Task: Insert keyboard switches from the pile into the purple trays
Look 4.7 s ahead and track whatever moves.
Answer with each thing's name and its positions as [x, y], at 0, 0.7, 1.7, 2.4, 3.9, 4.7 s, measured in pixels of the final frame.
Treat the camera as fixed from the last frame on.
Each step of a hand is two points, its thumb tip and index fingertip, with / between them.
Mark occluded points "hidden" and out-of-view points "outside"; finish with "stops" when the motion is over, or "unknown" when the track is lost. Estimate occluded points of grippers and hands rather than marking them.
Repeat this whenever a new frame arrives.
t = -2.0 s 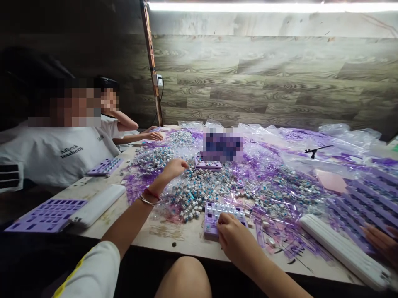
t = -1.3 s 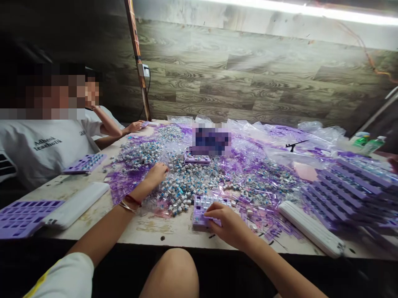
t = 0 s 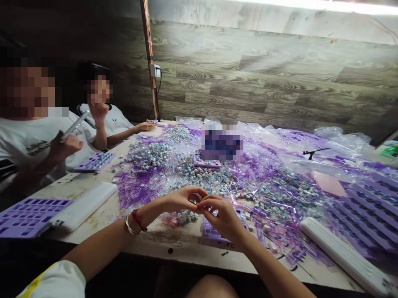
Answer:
left hand: [202, 213]/[209, 200] [201, 215]/[208, 202] [162, 172]/[163, 169] [165, 172]/[170, 167] [245, 230]/[259, 227] [241, 215]/[245, 211]
right hand: [202, 208]/[196, 210] [206, 213]/[196, 214] [204, 209]/[199, 209] [206, 208]/[201, 209] [270, 229]/[265, 225] [250, 236]/[246, 239]

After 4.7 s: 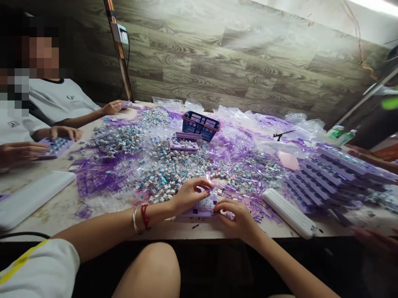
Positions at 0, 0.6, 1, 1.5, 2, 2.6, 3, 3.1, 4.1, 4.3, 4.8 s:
left hand: [210, 194]/[214, 189] [211, 194]/[215, 190] [210, 195]/[215, 191] [210, 200]/[214, 195] [217, 211]/[215, 209] [211, 210]/[214, 209] [209, 211]/[213, 210] [209, 212]/[212, 212] [213, 212]/[210, 219] [213, 211]/[211, 217] [211, 213]/[212, 215]
right hand: [217, 211]/[213, 214] [217, 208]/[214, 211] [216, 207]/[215, 211] [220, 205]/[220, 203] [222, 209]/[218, 208] [222, 208]/[218, 210] [222, 209]/[217, 210] [221, 209]/[217, 211] [222, 209]/[217, 216] [222, 208]/[218, 216] [218, 211]/[213, 215]

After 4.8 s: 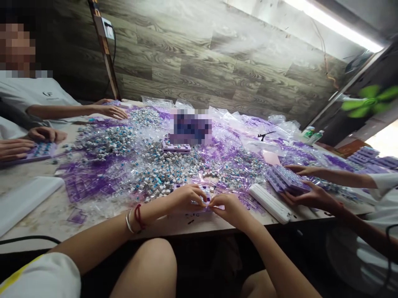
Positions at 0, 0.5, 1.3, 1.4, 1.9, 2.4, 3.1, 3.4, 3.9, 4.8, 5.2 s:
left hand: [205, 207]/[206, 209] [203, 205]/[210, 207] [205, 206]/[210, 211] [205, 206]/[210, 211] [203, 208]/[210, 212] [200, 208]/[210, 210] [199, 208]/[207, 209] [199, 205]/[206, 203] [198, 205]/[201, 204] [174, 175]/[178, 176] [174, 174]/[180, 174]

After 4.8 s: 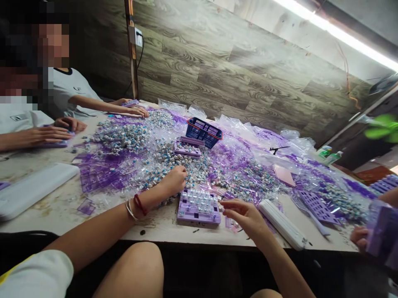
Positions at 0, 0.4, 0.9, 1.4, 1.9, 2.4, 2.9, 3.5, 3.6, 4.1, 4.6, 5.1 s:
purple keyboard tray: [199, 207] [199, 207] [199, 207] [208, 214] [211, 217] stops
left hand: [183, 178]/[186, 180] [183, 177]/[189, 179] [194, 179]/[199, 178] [196, 185]/[203, 184] [194, 197]/[198, 197] [196, 197]/[197, 196] [196, 195]/[197, 196] [197, 197]/[197, 198] [196, 197]/[196, 198] [194, 197]/[197, 199] [195, 197]/[196, 198] [198, 198]/[196, 197]
right hand: [224, 210]/[220, 204] [221, 203]/[217, 202] [204, 203]/[199, 203] [211, 212]/[205, 212] [215, 215]/[209, 216] [228, 203]/[225, 206] [245, 237]/[244, 240] [237, 215]/[236, 219] [236, 212]/[235, 215] [238, 203]/[235, 204] [229, 193]/[224, 192] [220, 200]/[219, 198]

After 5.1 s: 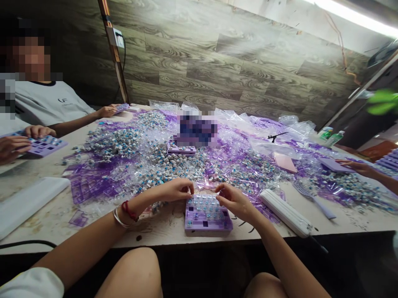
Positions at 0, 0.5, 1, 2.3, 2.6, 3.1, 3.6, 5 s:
left hand: [194, 196]/[193, 196] [194, 196]/[194, 198] [192, 193]/[195, 194] [192, 195]/[194, 195] [190, 195]/[191, 196] [191, 195]/[191, 197] [197, 193]/[197, 188] [191, 197]/[190, 195]
right hand: [217, 196]/[216, 195] [218, 200]/[219, 201] [217, 200]/[219, 201] [216, 198]/[214, 192] [214, 201]/[215, 200] [218, 201]/[214, 196] [204, 195]/[200, 191] [198, 196]/[195, 198]

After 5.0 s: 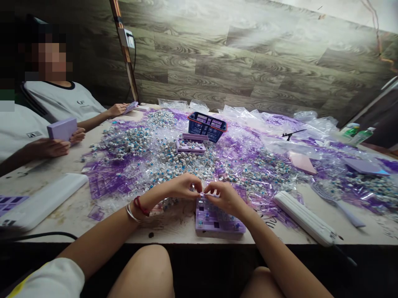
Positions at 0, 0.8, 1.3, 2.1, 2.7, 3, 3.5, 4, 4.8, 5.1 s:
left hand: [201, 196]/[201, 194] [201, 196]/[200, 196] [199, 197]/[199, 198] [200, 195]/[198, 196] [200, 184]/[194, 189] [200, 185]/[195, 190] [210, 162]/[215, 159] [220, 164]/[223, 165] [227, 190]/[228, 182] [229, 189]/[229, 181]
right hand: [209, 196]/[205, 197] [212, 197]/[200, 204] [215, 201]/[206, 206] [218, 193]/[208, 191] [229, 177]/[221, 173] [226, 175]/[221, 175] [227, 175]/[223, 173] [243, 186]/[237, 182] [237, 197]/[230, 196] [236, 196]/[230, 195]

